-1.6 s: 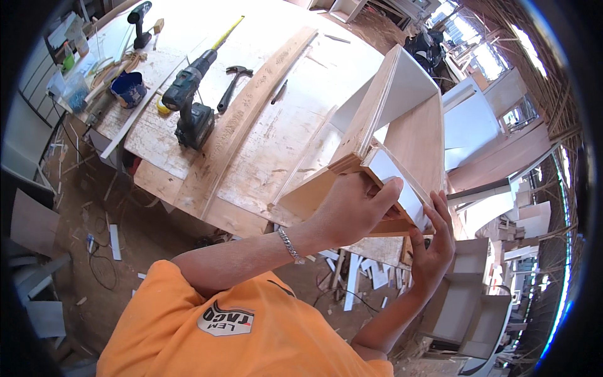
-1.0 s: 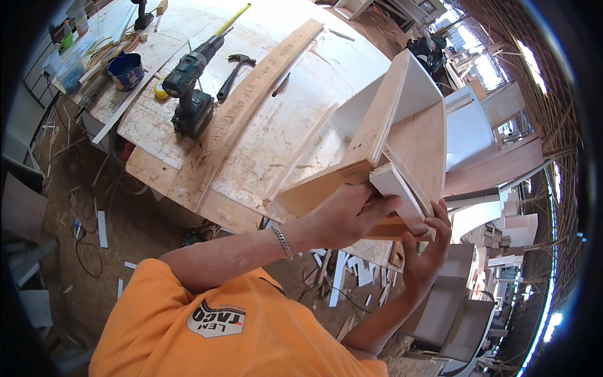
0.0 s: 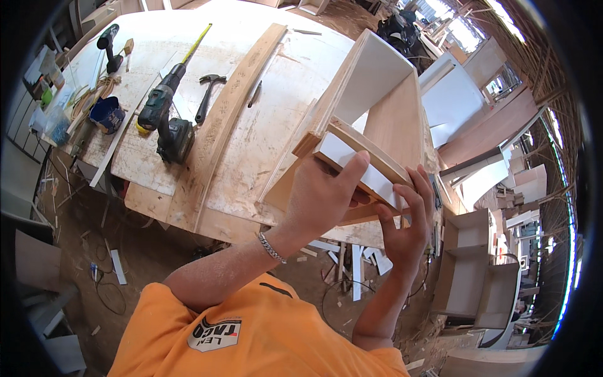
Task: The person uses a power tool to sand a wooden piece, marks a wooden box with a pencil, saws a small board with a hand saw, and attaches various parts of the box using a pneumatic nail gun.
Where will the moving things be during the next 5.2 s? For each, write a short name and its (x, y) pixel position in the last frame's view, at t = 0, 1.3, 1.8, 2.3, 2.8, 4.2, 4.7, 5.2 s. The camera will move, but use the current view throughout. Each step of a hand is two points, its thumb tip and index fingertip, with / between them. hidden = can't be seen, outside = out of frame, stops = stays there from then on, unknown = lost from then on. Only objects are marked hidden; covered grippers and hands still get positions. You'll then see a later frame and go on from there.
short white-faced wooden strip: (360, 172) (351, 165) (353, 167) (365, 192) (365, 173) (342, 157) (364, 170) (387, 189)
left hand: (366, 152)/(364, 171) (376, 160)/(364, 180) (377, 169)/(370, 177) (387, 180)/(380, 203) (384, 163)/(375, 187) (349, 136)/(341, 138) (383, 168)/(374, 170) (397, 188)/(396, 202)
right hand: (375, 203)/(397, 187) (388, 205)/(407, 168) (383, 205)/(408, 167) (383, 215)/(408, 180) (391, 217)/(411, 183) (383, 206)/(411, 176) (402, 206)/(412, 183) (421, 220)/(424, 200)

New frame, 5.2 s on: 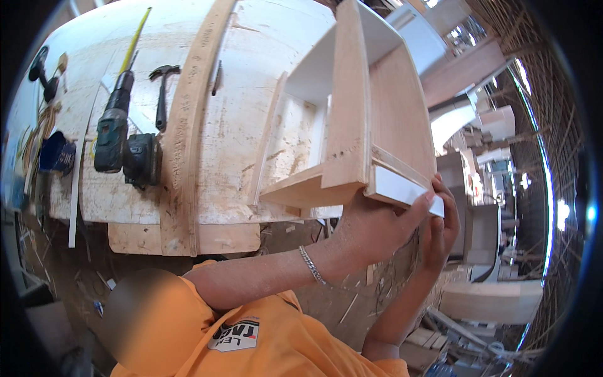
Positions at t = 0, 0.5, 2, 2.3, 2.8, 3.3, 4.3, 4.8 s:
short white-faced wooden strip: (405, 191) (379, 174) (414, 191) (413, 188) (415, 187) (416, 185) (433, 203) (292, 306)
open plywood box with white lining: (349, 118) (367, 113) (362, 98) (353, 93) (348, 95) (349, 93) (341, 85) (329, 122)
left hand: (426, 202)/(418, 207) (426, 266)/(440, 234) (401, 208)/(427, 179) (413, 207)/(424, 175) (406, 208)/(434, 183) (403, 204)/(429, 180) (415, 207)/(454, 188) (297, 303)/(302, 298)
right hand: (439, 219)/(434, 192) (417, 206)/(424, 179) (400, 205)/(433, 195) (397, 202)/(426, 196) (397, 200)/(426, 195) (407, 192)/(429, 196) (396, 191)/(424, 181) (355, 290)/(376, 287)

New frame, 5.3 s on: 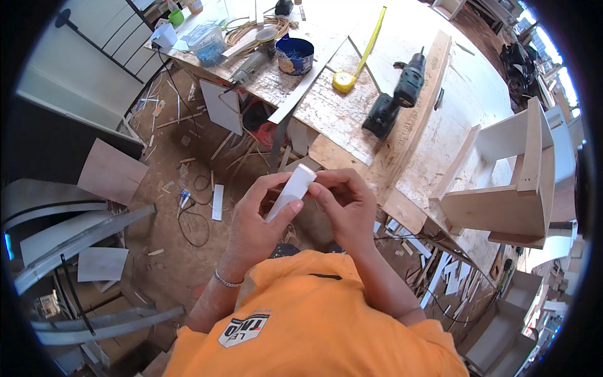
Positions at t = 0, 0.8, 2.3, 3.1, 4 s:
short white-faced wooden strip: (290, 193) (232, 72) (274, 164) (333, 160) (325, 163)
angle grinder with yellow sanding disc: (252, 64) (252, 64) (282, 223) (274, 189) (273, 182)
left hand: (299, 206)/(289, 179) (244, 80)/(229, 65) (251, 176)/(290, 171) (351, 169)/(351, 165) (343, 176)/(345, 171)
right hand: (313, 188)/(318, 181) (278, 104)/(281, 105) (291, 240)/(299, 229) (286, 193)/(288, 192) (283, 185)/(284, 179)

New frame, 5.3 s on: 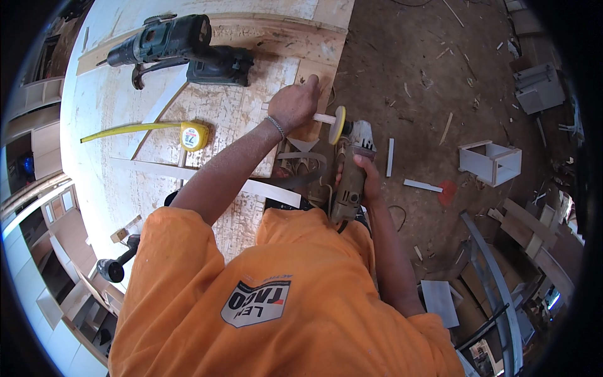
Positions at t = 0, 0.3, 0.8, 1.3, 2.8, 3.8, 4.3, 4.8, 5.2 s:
short white-faced wooden strip: (313, 117) (313, 117) (319, 120) (272, 122) (336, 88) outside hidden hidden hidden
angle grinder with yellow sanding disc: (353, 172) (352, 173) (391, 180) (300, 179) (214, 241) (220, 238) stops
left hand: (319, 91)/(309, 88) (318, 92)/(309, 88) (336, 100)/(316, 87) (324, 240)/(286, 177) (248, 235)/(227, 243) outside unknown
right hand: (358, 157)/(343, 161) (358, 157)/(343, 160) (400, 163)/(380, 160) (326, 128)/(297, 135) (333, 93)/(329, 83) unknown

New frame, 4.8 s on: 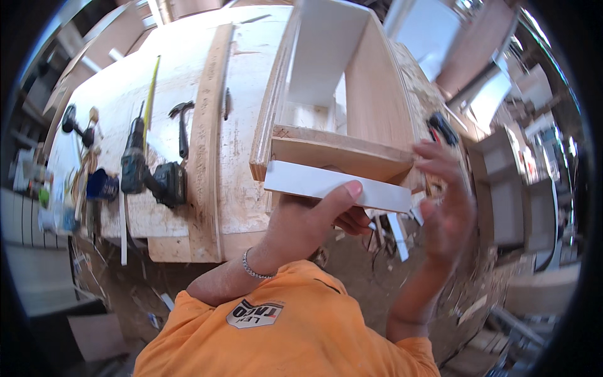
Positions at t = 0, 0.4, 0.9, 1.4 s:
short white-faced wooden strip: (337, 188) (323, 174) (329, 171) (329, 166)
open plywood box with white lining: (334, 99) (321, 96) (323, 101) (324, 96)
left hand: (356, 184)/(359, 193) (342, 163)/(338, 168) (349, 153)/(340, 165) (325, 228)/(307, 199)
right hand: (415, 199)/(422, 165) (384, 198)/(396, 156) (385, 192)/(397, 158) (371, 189)/(381, 155)

